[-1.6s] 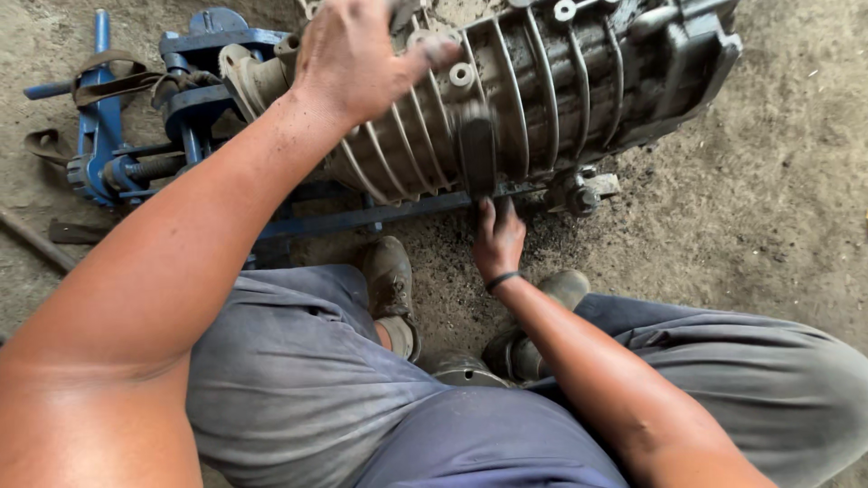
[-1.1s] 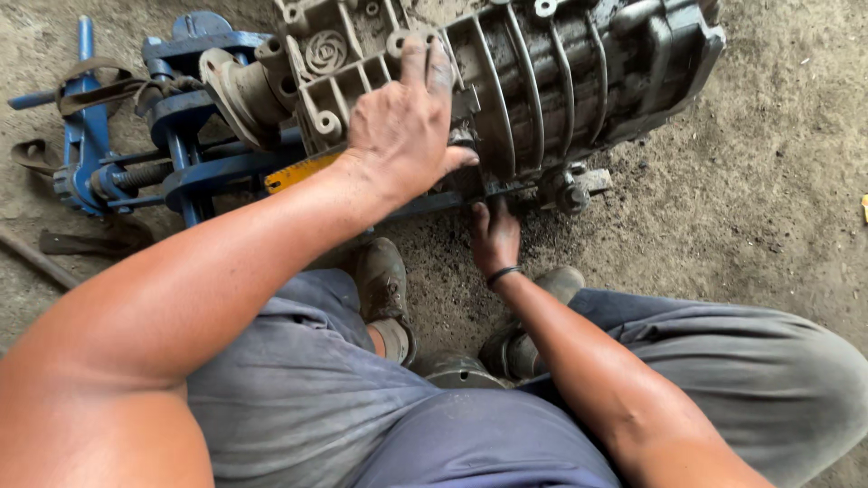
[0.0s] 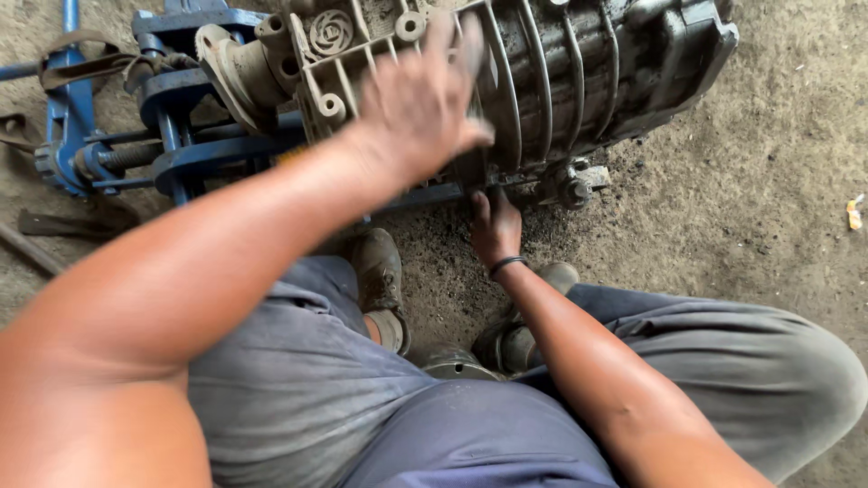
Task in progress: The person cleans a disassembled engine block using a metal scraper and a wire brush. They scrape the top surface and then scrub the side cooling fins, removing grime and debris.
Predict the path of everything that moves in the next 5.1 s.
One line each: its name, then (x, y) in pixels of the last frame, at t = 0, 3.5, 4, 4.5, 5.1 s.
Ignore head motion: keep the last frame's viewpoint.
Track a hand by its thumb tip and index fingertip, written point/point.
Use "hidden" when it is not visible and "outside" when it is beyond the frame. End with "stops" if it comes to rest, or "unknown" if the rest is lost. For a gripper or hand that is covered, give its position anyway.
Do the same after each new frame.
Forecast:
black wire brush: (472, 152) (473, 170) (471, 122) (464, 174) (429, 138)
left hand: (492, 127)/(454, 8) (358, 31)/(326, 26) unknown
right hand: (476, 186)/(483, 190) (485, 206)/(486, 196) (475, 193)/(475, 188) (472, 190)/(469, 190) (451, 196)/(453, 195)

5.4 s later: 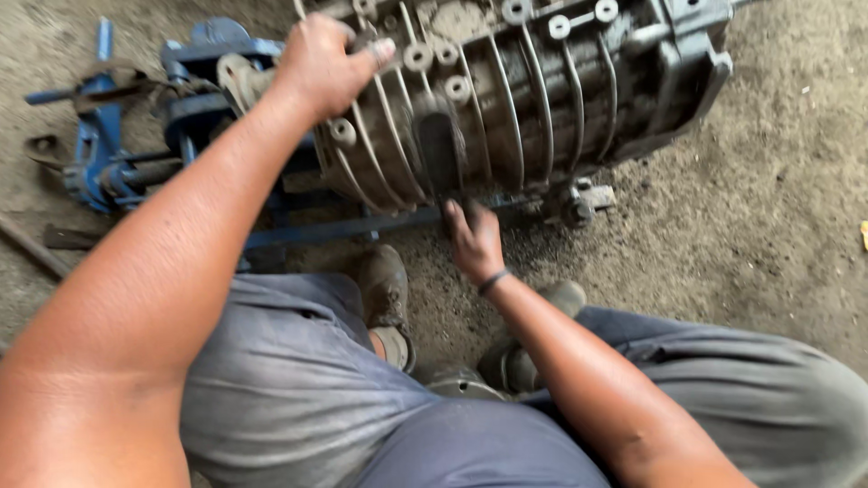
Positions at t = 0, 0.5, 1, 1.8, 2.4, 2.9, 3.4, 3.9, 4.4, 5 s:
black wire brush: (439, 160) (436, 178) (464, 212) (478, 164) (487, 151) (482, 159) (481, 151) (475, 145) (475, 107) (543, 16)
orange and grey hacksaw blade scraper: hidden hidden (354, 33) (347, 23) hidden hidden hidden hidden (336, 127) outside
left hand: (389, 49)/(345, 73) (383, 33)/(341, 61) (381, 35)/(339, 64) (375, 37)/(343, 59) (466, 118)/(411, 39) (480, 124)/outside (473, 118)/outside (483, 121)/(437, 11) outside outside
right hand: (454, 212)/(454, 214) (453, 212)/(456, 225) (479, 221)/(487, 213) (492, 202)/(494, 212) (498, 205)/(497, 214) (494, 210)/(496, 226) (492, 203)/(494, 219) (488, 193)/(489, 200) (492, 173)/(494, 207) (541, 98)/(527, 146)

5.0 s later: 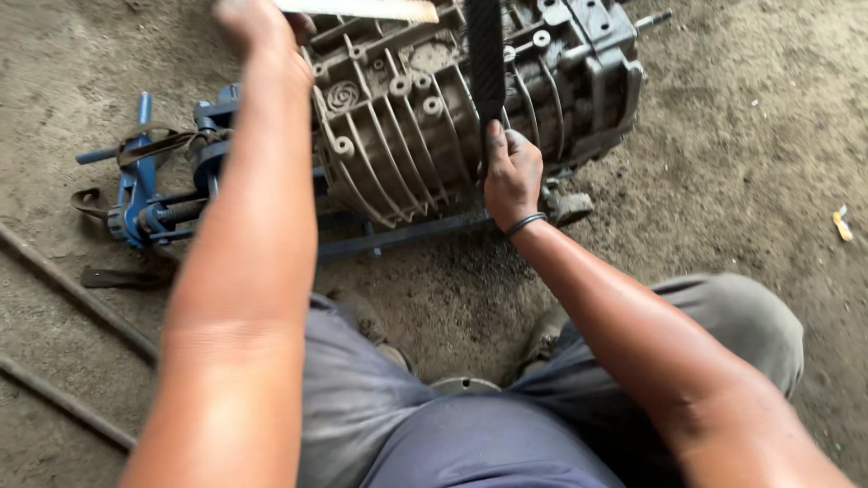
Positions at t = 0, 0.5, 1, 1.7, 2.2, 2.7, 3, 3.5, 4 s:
black wire brush: (486, 65) (430, 143) (446, 165) (439, 150) (436, 142) (433, 150) (440, 154) (437, 136) (435, 137)
orange and grey hacksaw blade scraper: (355, 8) (364, 40) (344, 55) stops
left hand: outside/(277, 7) (322, 61)/(305, 72) (457, 165)/(412, 83) (457, 178)/(410, 95) (456, 163)/(407, 83) (456, 167)/(410, 94) (456, 171)/(425, 95) (455, 148)/(416, 76) (451, 146)/(412, 76)
right hand: (493, 123)/(491, 162) (458, 198)/(459, 206) (459, 218)/(464, 220) (456, 216)/(462, 234) (462, 216)/(470, 243) (453, 220)/(461, 239) (456, 224)/(465, 245) (455, 212)/(467, 243) (460, 208)/(473, 239)

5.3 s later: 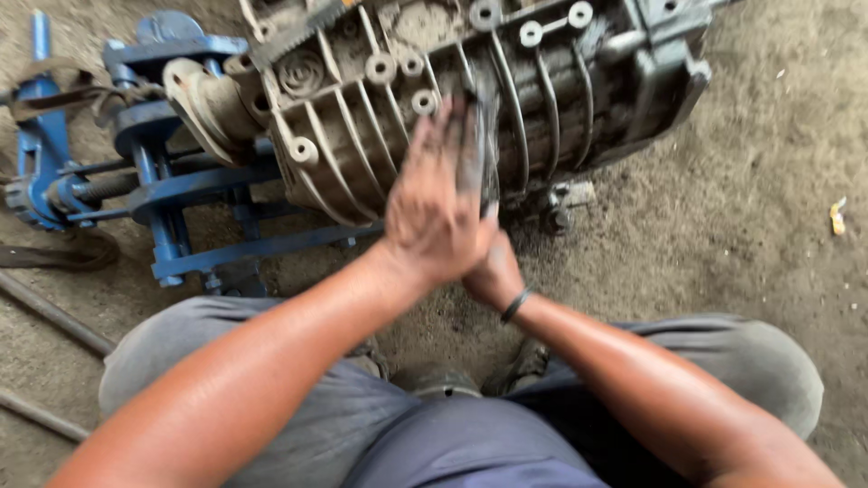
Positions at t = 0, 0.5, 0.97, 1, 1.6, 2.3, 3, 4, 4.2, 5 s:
black wire brush: (481, 156) (488, 148) (472, 157) (473, 165) (484, 181) (481, 166) (468, 172) (477, 169) (480, 176) (471, 144)
left hand: (487, 211)/(463, 122) (501, 228)/(462, 131) (490, 231)/(449, 133) (486, 245)/(453, 150) (490, 246)/(468, 153) (483, 250)/(462, 163) (469, 158)/(444, 167) (475, 175)/(458, 188) (475, 174)/(462, 192) (466, 148)/(453, 170)
right hand: (457, 249)/(456, 247) (460, 249)/(465, 240) (456, 240)/(451, 236) (457, 236)/(453, 233) (463, 229)/(469, 228) (467, 227)/(475, 221) (454, 208)/(469, 213) (459, 227)/(467, 228) (458, 221)/(469, 229) (452, 225)/(458, 227)

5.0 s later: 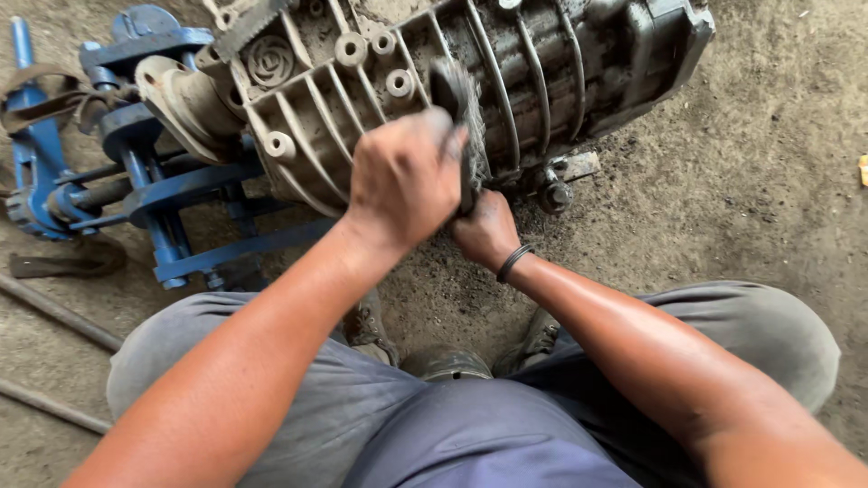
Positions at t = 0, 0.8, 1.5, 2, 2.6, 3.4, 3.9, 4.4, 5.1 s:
black wire brush: (464, 136) (458, 91) (467, 141) (464, 127) (470, 173) (474, 159) (455, 118) (447, 101) (479, 201)
left hand: (457, 143)/(445, 167) (438, 60)/(430, 101) (443, 65)/(435, 93) (437, 45)/(432, 77) (446, 79)/(441, 110) (446, 92)/(445, 135) (432, 51)/(432, 86) (423, 30)/(423, 68) (470, 146)/(458, 173)
right hand: (451, 218)/(458, 220) (457, 192)/(469, 207) (455, 218)/(465, 233) (450, 218)/(457, 226) (441, 251)/(447, 256) (470, 240)/(476, 235) (463, 223)/(470, 204) (451, 214)/(457, 201) (464, 275)/(468, 261)

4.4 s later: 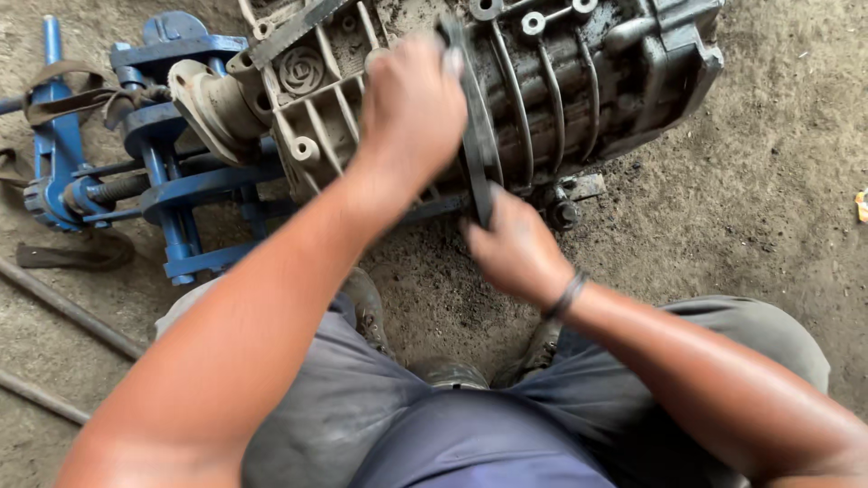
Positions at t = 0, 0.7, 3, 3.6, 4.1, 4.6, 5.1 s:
black wire brush: (473, 129) (497, 222) (467, 121) (487, 180) (486, 195) (493, 201) (495, 203)
left hand: (458, 65)/(454, 99) (494, 172)/(480, 195) unknown
right hand: (470, 233)/(476, 220) (477, 292)/(481, 278) (466, 183)/(472, 228) (487, 224)/(480, 250) (481, 231)/(483, 265) (487, 224)/(490, 265) (498, 236)/(491, 253)

